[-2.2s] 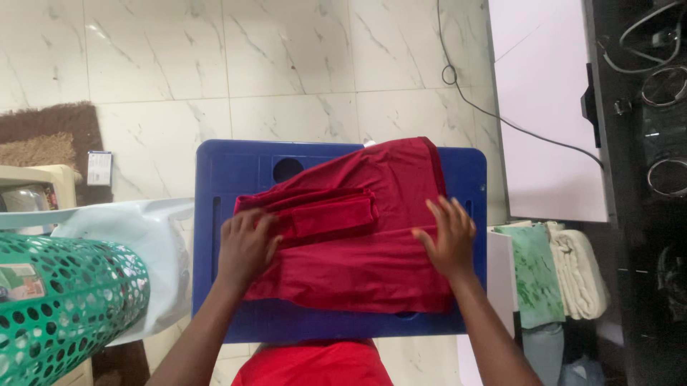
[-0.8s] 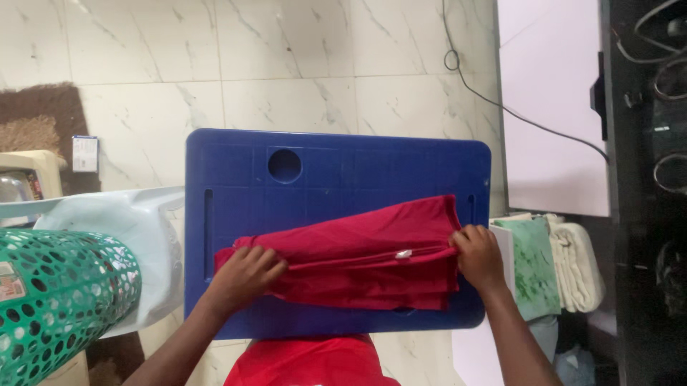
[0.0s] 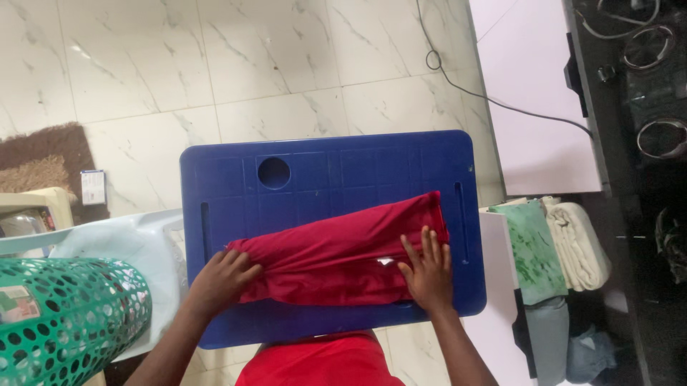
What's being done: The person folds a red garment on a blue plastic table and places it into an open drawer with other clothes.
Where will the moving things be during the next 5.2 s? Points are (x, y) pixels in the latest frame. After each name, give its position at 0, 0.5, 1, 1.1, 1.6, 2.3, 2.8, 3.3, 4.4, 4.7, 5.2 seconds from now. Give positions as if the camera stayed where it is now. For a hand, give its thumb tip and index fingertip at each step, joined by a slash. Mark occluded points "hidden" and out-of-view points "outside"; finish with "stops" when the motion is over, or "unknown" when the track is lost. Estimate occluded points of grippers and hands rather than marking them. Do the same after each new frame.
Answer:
red garment: (338, 257) (339, 258) (337, 256) (340, 251) (361, 254) (382, 258) (385, 260) (352, 272) (323, 281) (307, 286) (291, 291)
left hand: (243, 281)/(256, 266) (310, 260)/(313, 231) (261, 254)/(230, 239) (264, 253)/(227, 246) (267, 262)/(262, 259) (314, 282)/(331, 251) (337, 254)/(316, 253) (323, 271)/(301, 265) (293, 280)/(290, 258) (275, 283)/(271, 267) (257, 285)/(250, 275)
right hand: (399, 262)/(405, 235) (364, 245)/(384, 213) (385, 248)/(411, 223) (343, 262)/(369, 229) (264, 301)/(275, 256) (334, 299)/(330, 280) (310, 293)/(368, 278) (299, 331)/(321, 294) (356, 274)/(351, 260) (341, 268)/(339, 270) (329, 264)/(342, 256)

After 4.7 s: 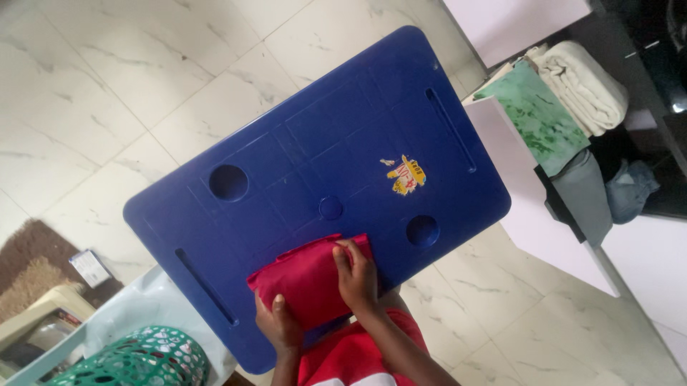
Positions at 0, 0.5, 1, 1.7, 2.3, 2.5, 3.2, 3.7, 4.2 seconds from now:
red garment: (311, 281) (299, 291) (296, 297) (316, 284) (435, 249) (462, 233) (489, 177) (464, 167) (476, 163)
left hand: (278, 296)/(270, 277) (266, 298)/(258, 289) (270, 302)/(247, 297) (284, 277)/(286, 269) (428, 218)/(405, 215) (461, 199)/(430, 198) (500, 138)/(456, 145) (486, 130)/(447, 133) (490, 137)/(474, 109)
right hand: (335, 249)/(337, 248) (319, 255)/(331, 238) (303, 283)/(318, 245) (334, 252)/(340, 255) (489, 223)/(463, 214) (522, 210)/(489, 203) (547, 170)/(545, 188) (499, 168)/(495, 174) (491, 168)/(513, 182)

